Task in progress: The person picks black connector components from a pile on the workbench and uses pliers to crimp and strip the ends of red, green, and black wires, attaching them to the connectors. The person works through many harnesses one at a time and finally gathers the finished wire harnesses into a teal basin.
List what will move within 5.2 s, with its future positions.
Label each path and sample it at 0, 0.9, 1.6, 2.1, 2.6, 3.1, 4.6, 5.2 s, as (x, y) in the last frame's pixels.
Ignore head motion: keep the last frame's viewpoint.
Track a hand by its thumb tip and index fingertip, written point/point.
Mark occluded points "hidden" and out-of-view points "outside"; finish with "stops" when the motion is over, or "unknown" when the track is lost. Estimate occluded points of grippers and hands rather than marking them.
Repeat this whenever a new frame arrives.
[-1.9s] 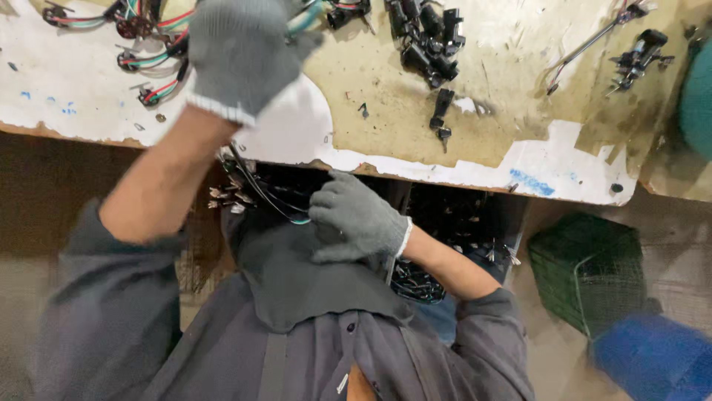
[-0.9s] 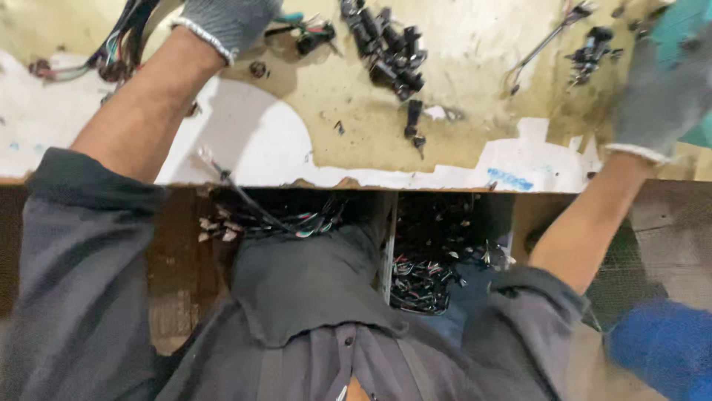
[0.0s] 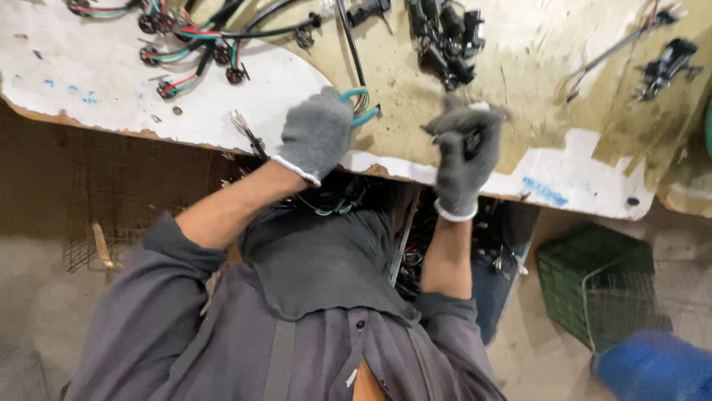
teal-handled pliers: (356, 108) (319, 118) (240, 110) (305, 200) (278, 95) (303, 80) (330, 158) (370, 286)
black wire harness: (349, 45) (350, 88) (379, 110) hidden hidden hidden hidden hidden
black wire harness: hidden hidden hidden hidden hidden (277, 9) (346, 119) (325, 138)
black cylindrical connector: (472, 139) (377, 181) (371, 185) hidden hidden hidden hidden hidden
black cylindrical connector: (367, 11) (367, 11) (367, 11) (367, 11) (407, 59) (452, 112) (366, 193) hidden
left hand: (349, 120)/(327, 115) (352, 149)/(360, 126) (331, 181)/(337, 162) (322, 242)/(341, 203) (292, 116)/(289, 103) (314, 116)/(301, 98) (347, 188)/(339, 176) (368, 285)/(385, 264)
right hand: (446, 130)/(459, 127) (347, 197)/(371, 165) (337, 194)/(359, 180) (329, 257)/(328, 231) (350, 8)/outside (419, 104)/(436, 91) (337, 219)/(343, 178) (349, 213)/(352, 202)

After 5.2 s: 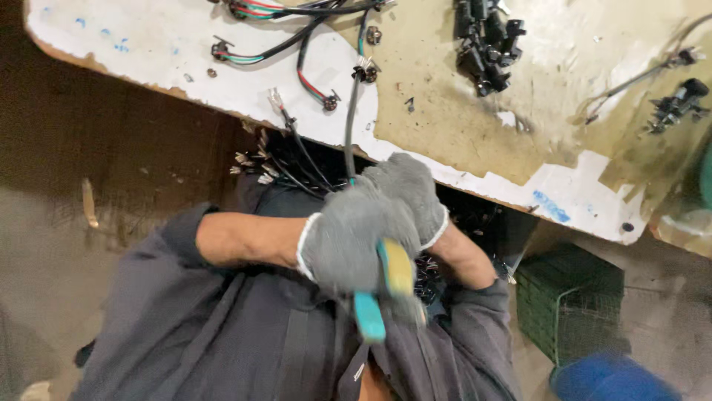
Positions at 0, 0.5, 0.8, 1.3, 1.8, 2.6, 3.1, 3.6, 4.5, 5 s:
teal-handled pliers: (380, 284) (232, 54) (379, 107) (349, 116) (318, 65) (402, 180) (403, 190) (406, 211) (341, 97) (366, 111)
black wire harness: (278, 47) (291, 37) (397, 47) (382, 61) (416, 58) (413, 69) (413, 69) (413, 69) (393, 49) (438, 107)
black cylindrical connector: hidden hidden hidden (489, 165) (451, 186) (471, 203) (471, 216) (473, 222) (596, 129) (596, 129)
black cylindrical connector: hidden hidden hidden hidden hidden hidden hidden hidden (521, 90) (421, 168)
left hand: (378, 283)/(398, 264) (251, 75)/(240, 63) (377, 129)/(369, 115) (351, 132)/(364, 117) (352, 106)/(352, 77) (402, 212)/(414, 186) (420, 233)/(428, 217) (420, 223)/(424, 194) (355, 118)/(362, 103) (404, 150)/(413, 121)
right hand: (360, 207)/(365, 197) (408, 144)/(419, 122) (455, 61)/(481, 42) (438, 144)/(460, 142) (407, 176)/(423, 175) (462, 215)/(427, 189) (457, 238)/(436, 221) (453, 234)/(440, 219) (505, 96)/(534, 76) (392, 161)/(418, 149)

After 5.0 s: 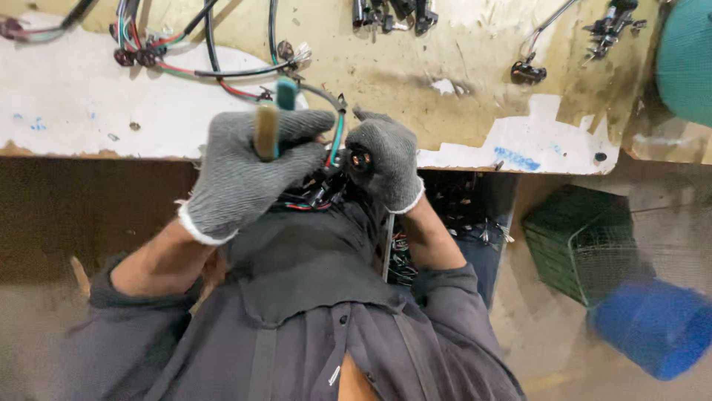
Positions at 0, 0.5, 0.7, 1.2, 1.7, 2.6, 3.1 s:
teal-handled pliers: (273, 120) (190, 124) (303, 154) (307, 150) (334, 296) (235, 109) (243, 82)
black wire harness: (325, 98) (332, 106) (324, 107) (330, 112) (288, 150) hidden hidden
black wire harness: (214, 56) (214, 56) (214, 56) (214, 56) (214, 56) (231, 44) (191, 23)
black cylindrical connector: (359, 159) (356, 178) (351, 184) (346, 185) hidden hidden hidden
left hand: (323, 148)/(324, 117) (308, 143)/(304, 118) (331, 172)/(326, 152) (333, 171)/(319, 165) (347, 267)/(355, 242) (250, 116)/(242, 109) (266, 108)/(249, 81)
right hand: (330, 160)/(350, 141) (321, 192)/(340, 163) (323, 207)/(335, 160) (323, 211)/(328, 178) (315, 212)/(321, 200) outside unknown

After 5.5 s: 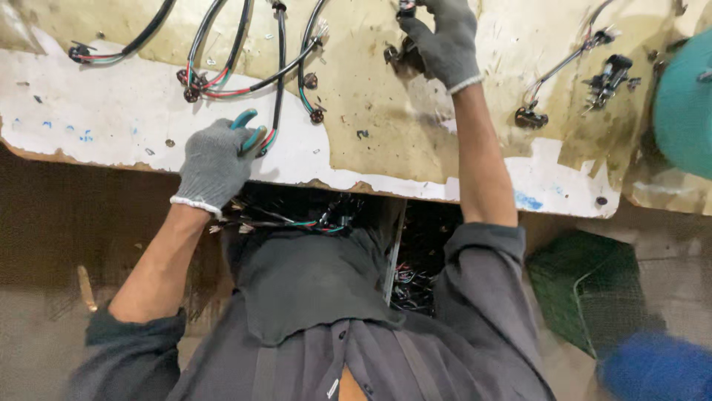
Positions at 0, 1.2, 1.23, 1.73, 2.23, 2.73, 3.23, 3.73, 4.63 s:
teal-handled pliers: (249, 130) (324, 168) (325, 170) (371, 301) (291, 125) (273, 137) (276, 136) (223, 127) (280, 130)
black wire harness: (280, 78) (350, 126) (348, 127) (280, 179) hidden hidden hidden hidden hidden
black wire harness: (303, 53) (303, 53) (303, 53) (303, 53) (322, 78) (301, 78) (299, 69) (303, 64) (303, 64)
black cylindrical connector: hidden hidden hidden hidden (421, 61) (449, 109) (490, 119) (513, 121) hidden
black cylindrical connector: hidden hidden hidden hidden hidden (446, 59) (446, 59) (454, 49) (449, 134)
left hand: (263, 139)/(258, 135) (338, 185)/(350, 156) (332, 181)/(344, 155) (380, 286)/(388, 263) (307, 144)/(300, 134) (281, 148)/(280, 137) (274, 155)/(284, 132) (265, 143)/(265, 118) (289, 136)/(285, 135)

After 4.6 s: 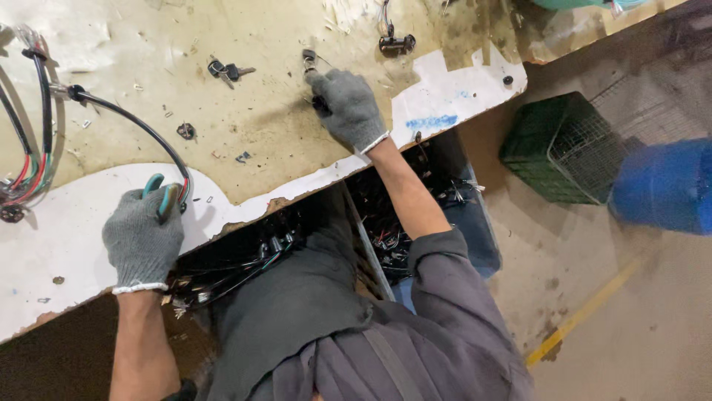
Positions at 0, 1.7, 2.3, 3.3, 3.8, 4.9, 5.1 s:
teal-handled pliers: (162, 195) (157, 176) (85, 177) stops
bundle of wire harnesses: (234, 267) (234, 267) (222, 276) (210, 267) (296, 268) (437, 11) outside
left hand: (175, 196)/(171, 196) (162, 174)/(157, 162) (124, 228)/(109, 215) (265, 279)/(226, 268) (242, 339)/(220, 276) (249, 216)/(227, 201) (249, 212)/(227, 197)

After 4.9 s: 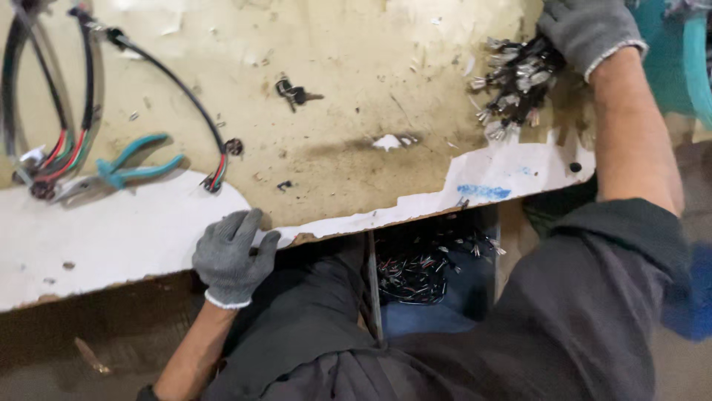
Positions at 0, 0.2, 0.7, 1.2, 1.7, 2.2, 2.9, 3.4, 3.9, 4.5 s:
teal-handled pliers: (122, 170) (122, 170) (123, 158) outside (58, 166) (58, 166) (58, 166) (58, 166) (58, 166) hidden
teal basin of harnesses: (681, 56) (681, 56) (681, 56) (681, 56) (681, 56) (681, 56) (681, 56) (681, 56) (681, 56) outside
bundle of wire harnesses: (534, 67) (552, 23) (561, 1) stops
black wire harness: (189, 98) (189, 98) (189, 98) (1, 45) (25, 106) (25, 106) (25, 106) (25, 106) (25, 106) hidden
black-headed keys: (295, 92) (295, 92) (295, 92) (295, 92) (295, 92) (295, 92) (389, 119) (467, 140) hidden hidden
left hand: (274, 230)/(257, 212) (277, 230)/(260, 211) (155, 166)/(127, 144) outside (145, 194)/(101, 165) (220, 255)/(198, 213) (232, 226)/(221, 167) (230, 225)/(200, 165) (243, 178)/(229, 154) outside
right hand: (543, 22)/(533, 11) (522, 64)/(531, 56) (214, 151)/(219, 119) outside (340, 169)/(340, 134) (364, 224)/(371, 173) (266, 111)/(283, 71) (520, 82)/(497, 93) outside outside

